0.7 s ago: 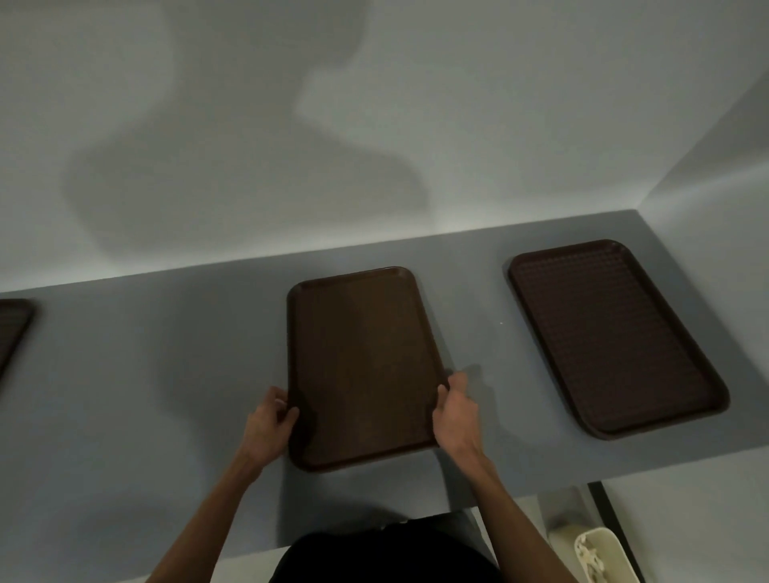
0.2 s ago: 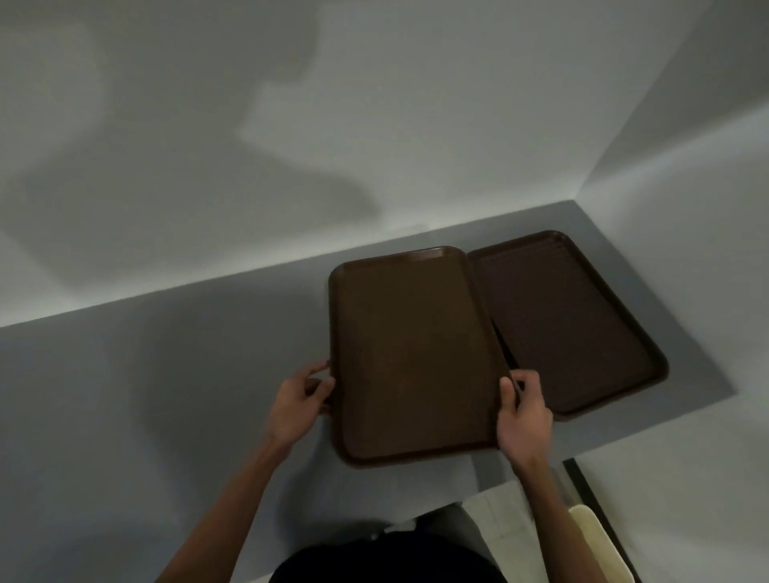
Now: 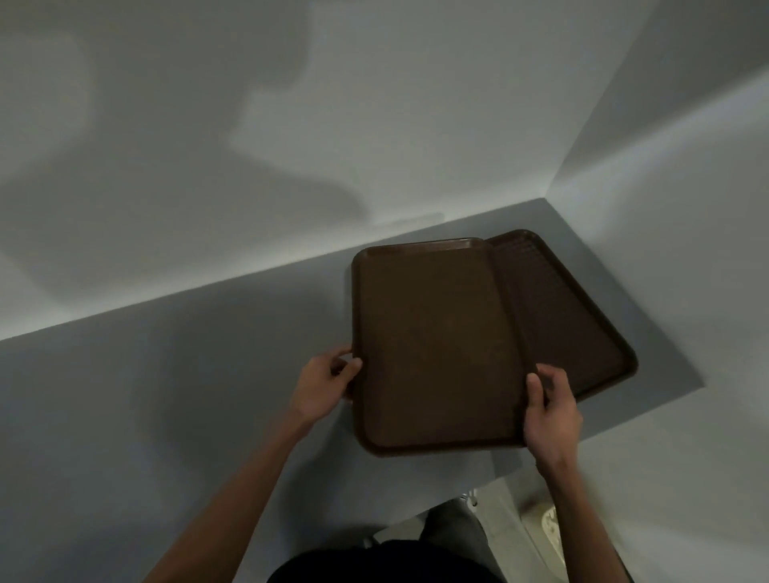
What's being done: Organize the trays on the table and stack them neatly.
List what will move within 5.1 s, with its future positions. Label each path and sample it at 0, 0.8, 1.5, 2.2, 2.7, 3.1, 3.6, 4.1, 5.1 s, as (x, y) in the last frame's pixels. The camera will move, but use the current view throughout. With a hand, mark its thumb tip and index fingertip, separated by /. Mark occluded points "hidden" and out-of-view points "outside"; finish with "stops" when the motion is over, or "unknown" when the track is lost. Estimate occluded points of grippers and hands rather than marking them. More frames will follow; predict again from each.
brown plastic tray: (441, 344) (558, 333) (550, 329) (531, 328) (536, 327) (535, 318) (532, 324) (538, 287) (550, 287)
dark brown textured tray: (553, 313) (553, 313) (527, 232) hidden hidden hidden hidden hidden hidden
left hand: (357, 360)/(360, 349) (508, 366)/(501, 366) (485, 267)/(474, 246) (452, 268)/(447, 263) (457, 308)/(435, 289) (447, 331)/(424, 315) (478, 375)/(473, 368) (518, 351)/(511, 351) (505, 351)/(487, 339)
right hand: (537, 378)/(538, 370) (651, 342)/(646, 337) (633, 365)/(649, 349) (624, 352)/(632, 336) (603, 386)/(638, 362) (616, 343)/(632, 319) (581, 431)/(566, 391) (612, 348)/(582, 337) (632, 314)/(627, 320)

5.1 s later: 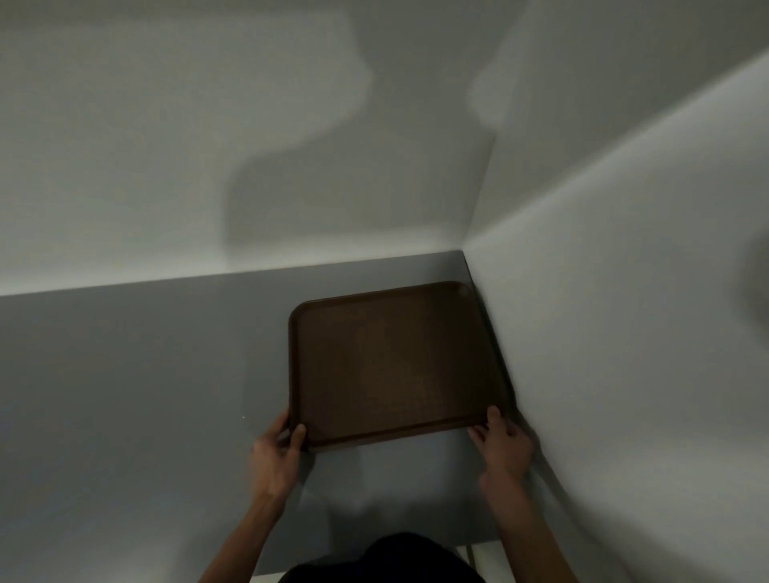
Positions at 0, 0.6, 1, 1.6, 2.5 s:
brown plastic tray: (394, 362) (399, 318) (396, 304) stops
left hand: (300, 428)/(291, 408) (309, 372)/(300, 357) (309, 356)/(300, 340) (369, 378)/(381, 359) (350, 381)/(326, 340)
right hand: (489, 414)/(489, 418) (488, 364)/(481, 373) (481, 346)/(478, 355) (437, 369)/(428, 339) (449, 367)/(425, 337)

